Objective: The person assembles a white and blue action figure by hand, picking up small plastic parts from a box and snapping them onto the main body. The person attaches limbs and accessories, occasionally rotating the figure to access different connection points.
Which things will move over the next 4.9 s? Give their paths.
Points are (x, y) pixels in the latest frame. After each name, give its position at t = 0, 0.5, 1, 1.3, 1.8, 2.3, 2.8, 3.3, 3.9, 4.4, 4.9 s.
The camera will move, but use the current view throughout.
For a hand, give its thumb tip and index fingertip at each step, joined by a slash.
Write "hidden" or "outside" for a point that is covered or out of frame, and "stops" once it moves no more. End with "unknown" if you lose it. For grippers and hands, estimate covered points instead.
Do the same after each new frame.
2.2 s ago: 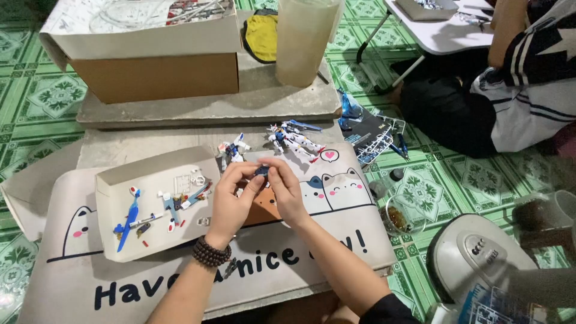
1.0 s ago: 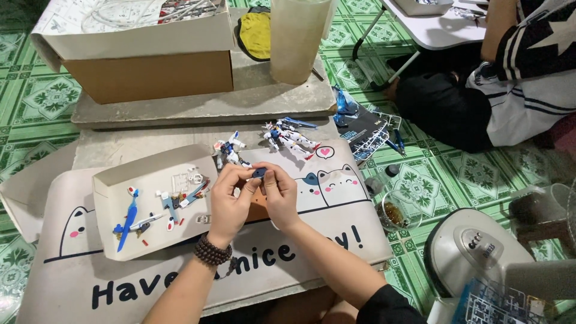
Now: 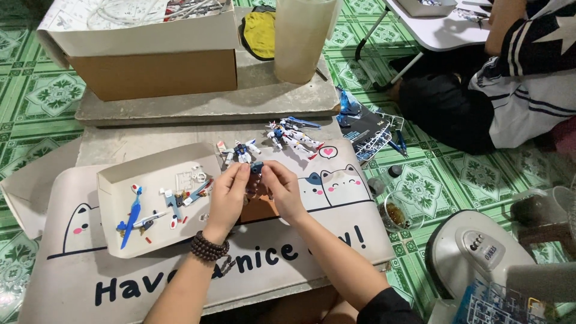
white and blue partly built robot figure: (245, 157) (245, 157) (245, 157) (245, 157) (245, 157) (245, 157) (238, 168) (250, 158) (232, 173) (232, 172) (226, 175)
small dark blue backpack part: (256, 168) (258, 171) (256, 171) (250, 165) (223, 151) (207, 156) (207, 162) (223, 162) (224, 157) (229, 157) (238, 155)
left hand: (246, 164)/(253, 188) (264, 175)/(261, 157) (259, 172)/(262, 161) (242, 162)/(262, 161) (212, 155)/(229, 148) (198, 158)/(207, 153) (199, 161)/(209, 156) (216, 162)/(226, 160) (219, 157)/(227, 146) (229, 159)/(230, 149) (240, 162)/(235, 151)
right hand: (266, 167)/(254, 166) (278, 163)/(256, 171) (276, 165)/(253, 185) (280, 163)/(256, 175) (241, 178)/(253, 168) (252, 184)/(256, 164) (252, 178)/(246, 155) (263, 161)/(267, 144) (259, 167)/(255, 149) (258, 166)/(255, 151) (249, 173)/(244, 172)

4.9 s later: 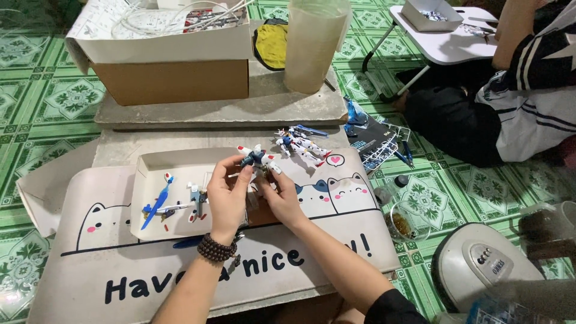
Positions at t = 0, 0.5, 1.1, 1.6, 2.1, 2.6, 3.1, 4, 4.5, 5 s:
white and blue partly built robot figure: (259, 166) (263, 165) (266, 167) (265, 166) (265, 167) (264, 168) (264, 170) (275, 171) (268, 177) (268, 177)
small dark blue backpack part: (248, 160) (253, 163) (256, 166) (256, 166) (257, 167) (259, 169) (260, 170) (273, 159) (262, 165) (264, 162)
left hand: (251, 166)/(246, 156) (257, 171)/(251, 163) (261, 173)/(255, 163) (262, 173)/(254, 164) (262, 173)/(255, 164) (261, 175)/(256, 168) (261, 176)/(257, 171) (252, 177)/(250, 158) (261, 177)/(253, 160) (169, 154)/(171, 144)
right hand: (258, 177)/(254, 177) (258, 183)/(269, 155) (259, 182)/(274, 154) (258, 181)/(275, 152) (259, 181)/(273, 154) (265, 181)/(277, 152) (262, 180)/(269, 156) (273, 171)/(279, 152) (265, 174)/(271, 154) (263, 178)/(281, 156)

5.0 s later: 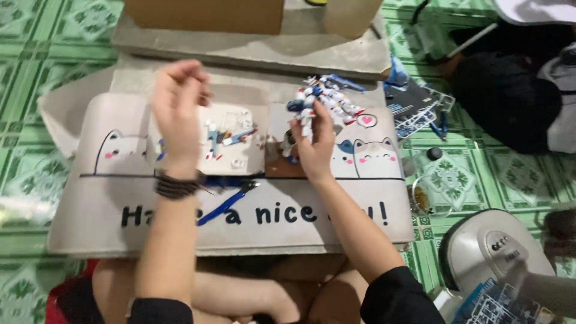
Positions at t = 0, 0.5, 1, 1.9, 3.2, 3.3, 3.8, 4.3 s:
white and blue partly built robot figure: (301, 119) (303, 117) (297, 119) (287, 122) (305, 123) (307, 120) stops
small dark blue backpack part: (294, 106) (297, 99) (291, 104) (285, 102) (305, 96) (307, 93) (309, 96) (312, 98)
shallow white cardboard parts tray: (214, 131) (214, 131) (207, 134) (216, 140) (235, 163) (235, 163) (235, 163) (238, 168)
blue-handled nippers: (229, 196) (229, 196) (229, 196) (229, 196) (268, 222) (271, 221) (121, 178) (145, 179)
grey-blue and white toy rifle: (212, 141) (212, 141) (212, 141) (233, 131) (235, 187) stops
left hand: (193, 79)/(196, 68) (207, 167)/(202, 146) (189, 140)/(184, 123) (233, 143)/(234, 129) (270, 237)/(262, 222) (266, 236)/(262, 226) (94, 181)/(105, 196) (193, 201)/(178, 181)
right hand: (290, 124)/(314, 101) (297, 118)/(316, 98) (292, 121)/(311, 101) (290, 119)/(302, 99) (316, 104)/(303, 102) (319, 103)/(308, 103) (321, 103)/(314, 105) (321, 105)/(317, 107)

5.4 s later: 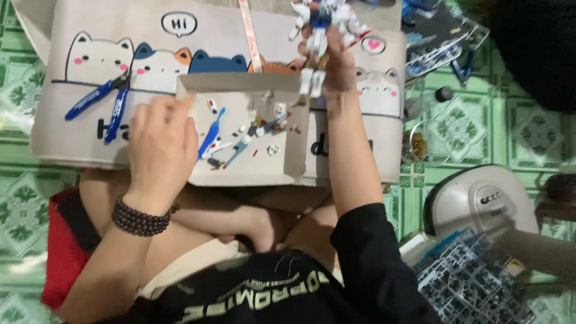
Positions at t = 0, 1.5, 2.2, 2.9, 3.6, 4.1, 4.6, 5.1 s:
white and blue partly built robot figure: (317, 43) (313, 54) (303, 72) (304, 70) (306, 68) (304, 66) (309, 57) (304, 58)
small dark blue backpack part: (320, 15) (316, 26) (296, 47) (291, 47) (294, 42) (294, 39) (299, 29) (295, 31)
long blue wing part: (211, 135) (220, 122) (220, 134) (232, 123) (259, 130) (263, 136) stops
grey-blue and white toy rifle: (239, 148) (239, 148) hidden hidden (276, 142) (253, 161) stops
left hand: (189, 124)/(194, 95) (217, 147)/(230, 153) (276, 149)/(294, 141) (264, 167)/(266, 144) (267, 180)/(275, 153) (131, 161)/(130, 107) (153, 154)/(149, 126) (202, 136)/(200, 135)
right hand: (329, 42)/(317, 20) (327, 36)/(316, 31) (312, 52)/(294, 19) (306, 45)/(296, 45) (306, 42)/(300, 47) (308, 49)/(299, 43) (315, 38)/(306, 34) (312, 41)/(300, 31)

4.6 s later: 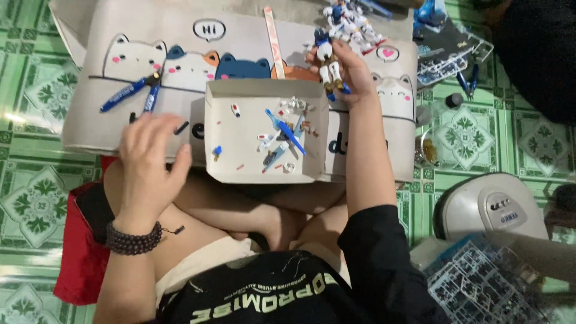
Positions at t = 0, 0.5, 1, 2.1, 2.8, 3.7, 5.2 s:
white and blue partly built robot figure: (329, 63) (325, 64) (325, 62) (310, 70) (333, 73) (289, 79) (279, 81)
small dark blue backpack part: (321, 37) (318, 39) (316, 36) (293, 46) (322, 45) (278, 45) hidden
left hand: (184, 147)/(182, 121) (226, 134)/(224, 134) (218, 133)/(217, 130) (200, 148)/(203, 141) (224, 132)/(223, 130) (257, 71)/(264, 54) (256, 86)/(263, 76)
right hand: (336, 45)/(328, 41) (333, 48)/(321, 38) (334, 45)/(324, 31) (316, 62)/(311, 34) (343, 59)/(346, 28) (295, 79)/(312, 38) (281, 83)/(289, 45)

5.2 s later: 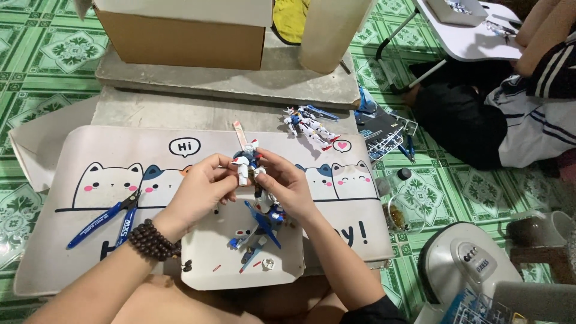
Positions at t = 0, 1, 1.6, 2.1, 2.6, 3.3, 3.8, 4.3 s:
left hand: (235, 183)/(240, 173) (242, 170)/(247, 163) (243, 167)/(246, 164) (240, 166)/(246, 162) (244, 158)/(243, 159) (249, 166)/(247, 169) (241, 168)/(244, 167) (242, 168)/(245, 168)
right hand: (256, 177)/(258, 147) (263, 169)/(267, 142) (260, 171)/(267, 147) (260, 169)/(266, 154) stops

